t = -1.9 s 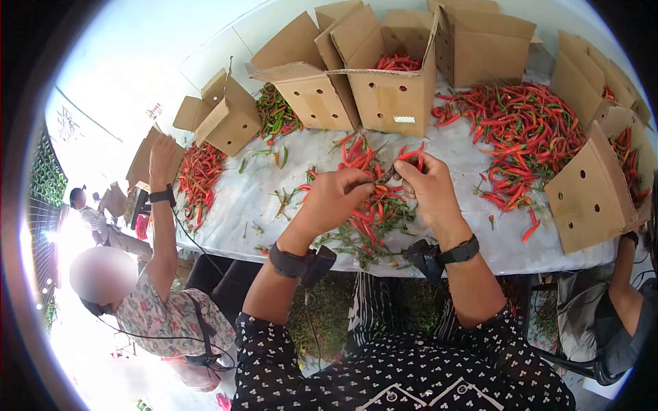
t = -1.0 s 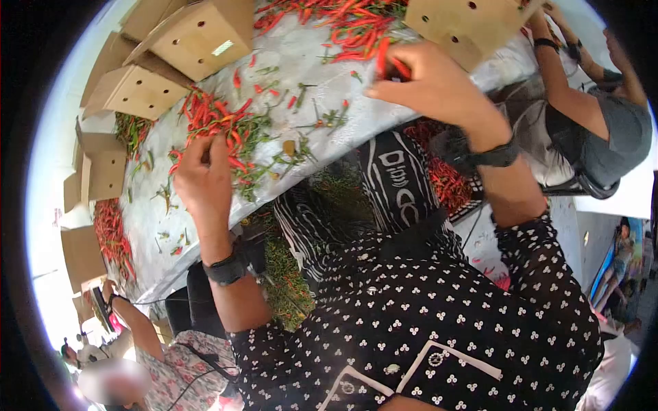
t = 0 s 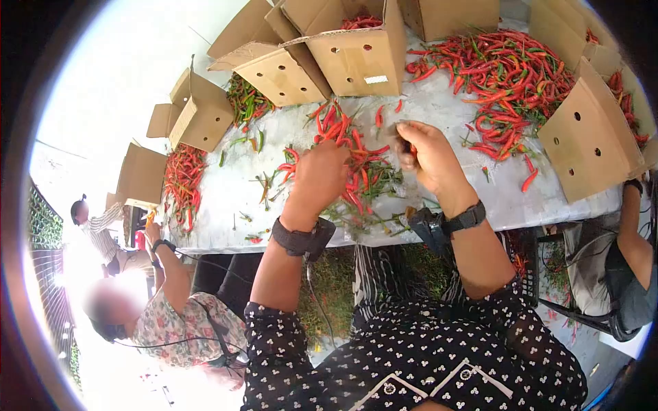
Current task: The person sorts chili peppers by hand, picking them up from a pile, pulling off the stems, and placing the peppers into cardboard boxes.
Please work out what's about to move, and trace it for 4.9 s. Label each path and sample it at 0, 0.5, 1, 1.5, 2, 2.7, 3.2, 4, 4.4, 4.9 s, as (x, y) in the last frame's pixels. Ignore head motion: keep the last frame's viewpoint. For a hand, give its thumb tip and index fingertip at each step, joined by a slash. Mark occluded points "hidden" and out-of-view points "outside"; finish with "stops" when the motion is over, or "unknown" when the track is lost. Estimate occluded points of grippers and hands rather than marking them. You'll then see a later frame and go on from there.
bunch of red chili peppers: (407, 147) (382, 136) (387, 139) (400, 141) (421, 132) (411, 134) (432, 129) (419, 123) (428, 112) (425, 127)
left hand: (344, 168)/(343, 160) (356, 137)/(358, 135) (353, 127)/(346, 127) (364, 146)/(353, 141) (376, 146)/(374, 138) (393, 114)/(395, 127) (381, 121)/(369, 118) (395, 132)/(395, 135) (380, 122)/(371, 120) (360, 130)/(347, 126)
right hand: (400, 121)/(389, 132) (364, 146)/(373, 147) (379, 147)/(385, 153) (387, 129)/(388, 139) (422, 107)/(419, 118) (406, 115)/(404, 126) (434, 103)/(430, 112) (411, 116)/(408, 120) (415, 109)/(415, 111) (423, 109)/(420, 112)

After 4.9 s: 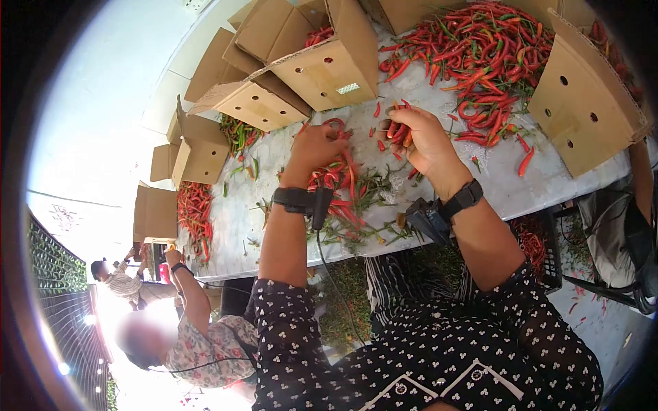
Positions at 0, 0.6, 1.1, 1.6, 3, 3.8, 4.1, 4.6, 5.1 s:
bunch of red chili peppers: (399, 129) (385, 131) (377, 135) (377, 145) (407, 116) (385, 136) (381, 136) (404, 120) (390, 130)
red chili pepper: hidden (362, 142) (364, 128) hidden hidden hidden hidden hidden hidden
left hand: (342, 142)/(331, 140) (357, 125)/(361, 126) (351, 123)/(354, 120) (338, 124)/(330, 133) (356, 144)/(353, 138) (360, 127)/(360, 125) (350, 123)/(357, 126) (343, 135)/(344, 128) (343, 114)/(345, 117)
right hand: (393, 111)/(391, 114) (371, 128)/(372, 128) (361, 141)/(362, 138) (365, 145)/(359, 144) (399, 105)/(396, 109) (374, 136)/(371, 136) (371, 136)/(367, 137) (395, 110)/(391, 109) (375, 131)/(377, 128)

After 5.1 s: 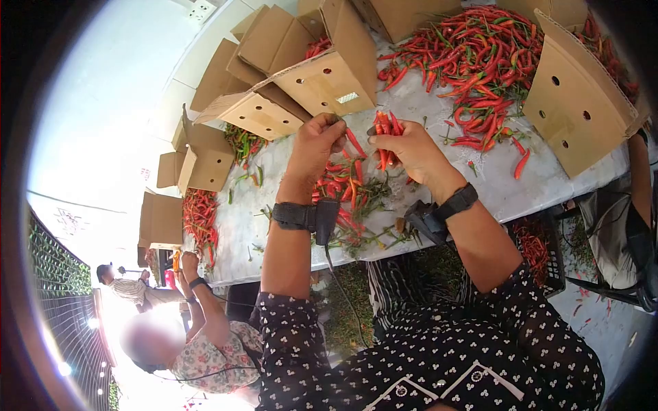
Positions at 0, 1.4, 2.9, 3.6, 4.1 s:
bunch of red chili peppers: (387, 138) (381, 140) (319, 140) hidden hidden
left hand: (342, 123)/(345, 126) (359, 139)/(362, 144) (318, 227)/(313, 223) (323, 227)/(318, 225) (316, 141)/(313, 136)
right hand: (372, 139)/(374, 136) (369, 144)/(371, 143) (304, 144)/(310, 134) (259, 82)/(264, 79) (358, 139)/(357, 143)

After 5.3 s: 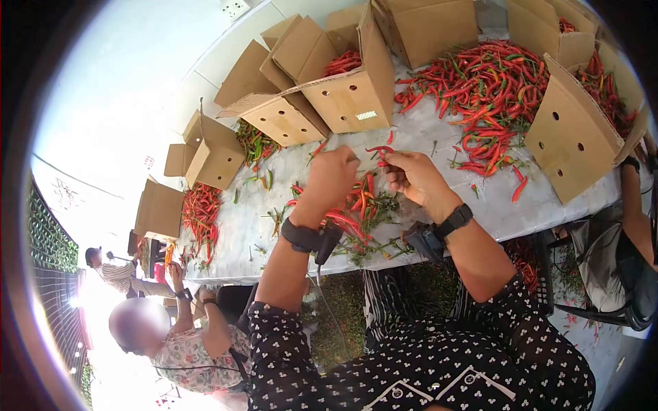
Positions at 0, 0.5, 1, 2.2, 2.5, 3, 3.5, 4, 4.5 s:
bunch of red chili peppers: (383, 154) (398, 160) (389, 160) (402, 157) (396, 158) (402, 159) (402, 159) stops
left hand: (355, 162)/(353, 158) (374, 162)/(378, 150) (371, 148)/(368, 157) (376, 154)/(373, 162) (379, 146)/(381, 154) (349, 185)/(353, 177) (353, 191)/(362, 183) (358, 190)/(365, 175) (364, 162)/(368, 165)
right hand: (386, 155)/(383, 161) (395, 148)/(393, 160) (378, 161)/(378, 163) (393, 149)/(392, 152) (390, 148)/(387, 154) (391, 152)/(392, 155) (387, 154)/(390, 159) (386, 152)/(388, 159) (383, 158)/(384, 164)

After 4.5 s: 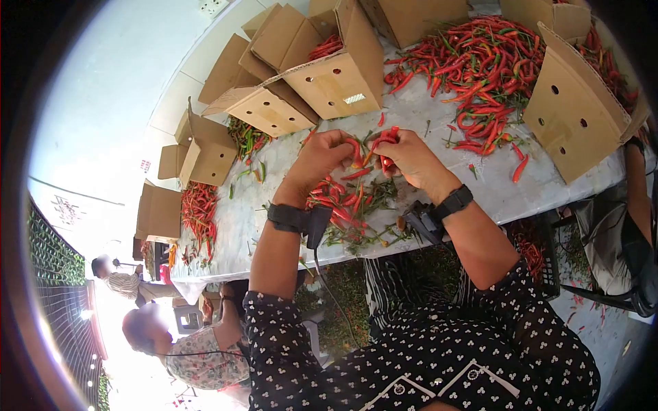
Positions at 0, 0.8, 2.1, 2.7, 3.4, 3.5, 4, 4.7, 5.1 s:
bunch of red chili peppers: (387, 145) (389, 138) (396, 134) (392, 140) (402, 133) (396, 137) (396, 141) (393, 147) (383, 155)
curved red chili pepper: (356, 150) (371, 136) hidden hidden hidden hidden hidden hidden hidden
red chili pepper: hidden hidden (366, 147) (382, 142) hidden hidden hidden hidden hidden
left hand: (351, 148)/(356, 150) (360, 155)/(359, 153) (362, 134)/(361, 144) (376, 130)/(372, 129) (367, 141)/(363, 141) (369, 133)/(366, 139) (363, 122)/(349, 125) (343, 156)/(340, 152) (361, 143)/(360, 148)
right hand: (371, 142)/(373, 149) (373, 144)/(371, 141) (381, 128)/(382, 132) (378, 146)/(382, 149) (382, 130)/(389, 136) (376, 144)/(383, 147) (378, 143)/(385, 148) (381, 134)/(379, 142) (362, 158)/(365, 158)

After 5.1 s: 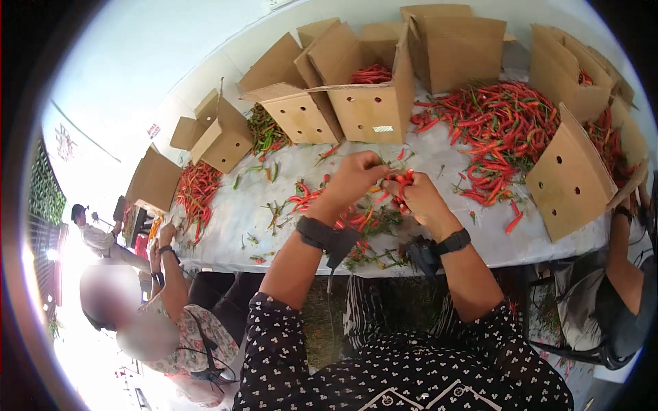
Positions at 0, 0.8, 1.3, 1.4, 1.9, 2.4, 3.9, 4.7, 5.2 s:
bunch of red chili peppers: (402, 185) (410, 182) (390, 191) (386, 198) (351, 204) (342, 41) hidden hidden hidden
orange-red chili pepper: (329, 152) (334, 152) (367, 195) (363, 195) (334, 205) (310, 218) hidden hidden hidden
long red chili pepper: hidden hidden hidden hidden hidden hidden hidden (380, 200) (403, 192)
left hand: (387, 169)/(383, 174) (324, 162)/(320, 161) (359, 203)/(360, 200) (352, 202)/(352, 199) (325, 216)/(323, 211) (310, 230)/(307, 225) (340, 194)/(336, 190) (371, 177)/(377, 179) (339, 197)/(342, 183)
right hand: (384, 183)/(385, 184) (405, 163)/(404, 170) (373, 190)/(376, 190) (367, 201)/(373, 196) (333, 207)/(338, 206) (322, 33)/(338, 30) (378, 187)/(371, 186) (381, 183)/(376, 176) (399, 172)/(388, 171)

